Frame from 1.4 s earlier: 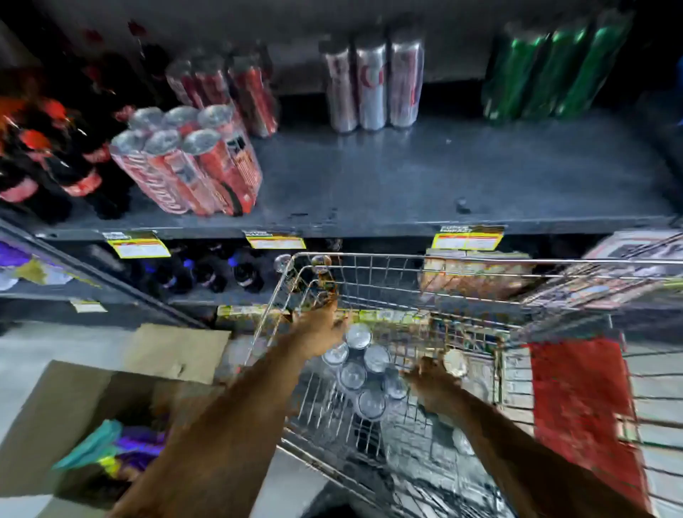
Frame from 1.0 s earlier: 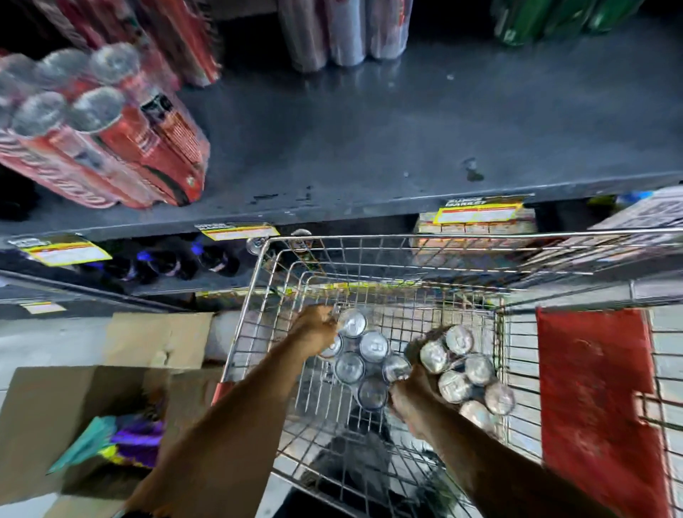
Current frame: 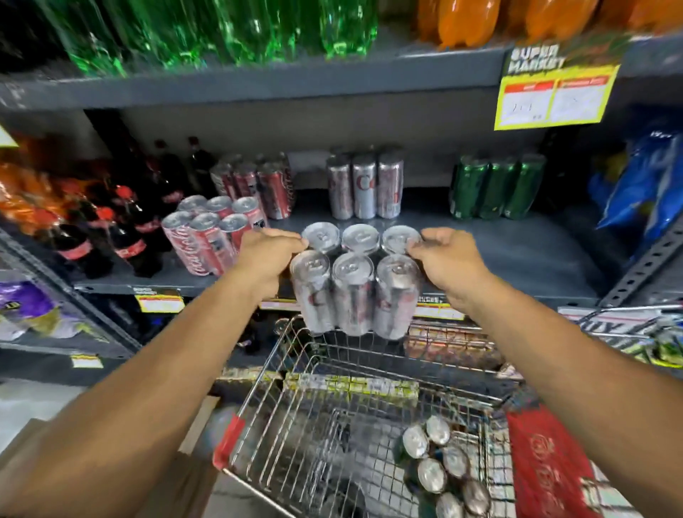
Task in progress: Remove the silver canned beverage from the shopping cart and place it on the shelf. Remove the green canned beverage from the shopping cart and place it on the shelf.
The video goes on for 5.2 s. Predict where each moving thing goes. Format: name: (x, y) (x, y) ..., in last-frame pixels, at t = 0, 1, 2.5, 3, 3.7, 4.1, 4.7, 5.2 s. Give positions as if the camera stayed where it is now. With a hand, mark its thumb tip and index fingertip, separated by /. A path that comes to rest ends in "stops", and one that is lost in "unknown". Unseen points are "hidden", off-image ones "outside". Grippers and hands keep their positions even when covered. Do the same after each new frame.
six-pack of silver cans: (355, 278) (332, 232) stops
six-pack of green cans: (440, 470) (440, 470) (442, 393) (474, 244) (470, 241) (487, 241) (525, 237) (527, 239)
left hand: (306, 248)/(307, 241) (373, 298)/(374, 279) (406, 356)/(391, 366) (434, 212)/(425, 230) (445, 274)/(430, 261) (459, 277)/(447, 261) (493, 275)/(479, 254) (493, 276)/(478, 257)
right hand: (407, 244)/(408, 236) (426, 264)/(427, 259) (476, 360)/(482, 375) (513, 205)/(516, 225) (492, 275)/(518, 239) (512, 277)/(535, 252) (546, 275)/(572, 254) (549, 278)/(576, 255)

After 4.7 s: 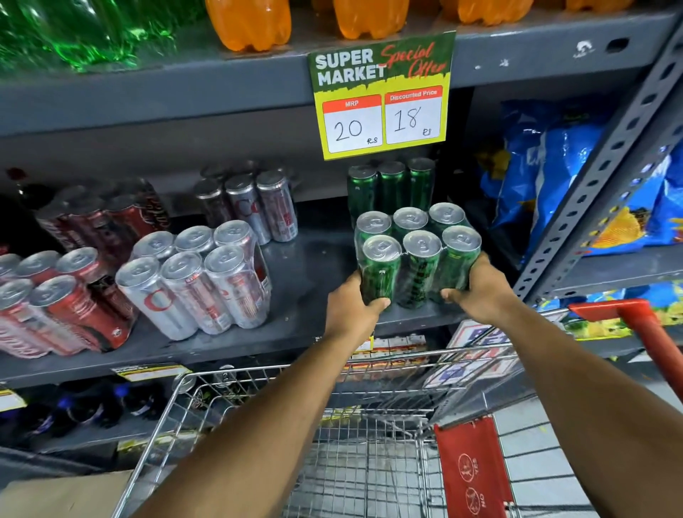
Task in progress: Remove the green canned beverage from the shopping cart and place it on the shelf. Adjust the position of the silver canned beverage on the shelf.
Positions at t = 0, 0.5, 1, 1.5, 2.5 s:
six-pack of silver cans: (195, 280) (195, 280) (195, 280) (195, 283) (234, 284)
six-pack of green cans: (416, 255) (419, 257) (398, 264) stops
left hand: (389, 301)/(375, 278) (390, 302)/(375, 281) (235, 349)/(211, 320) (169, 321)/(163, 304) (204, 323)/(186, 297)
right hand: (443, 292)/(466, 265) (447, 295)/(470, 265) (400, 271)/(408, 225) (231, 312)/(248, 265) (270, 316)/(289, 281)

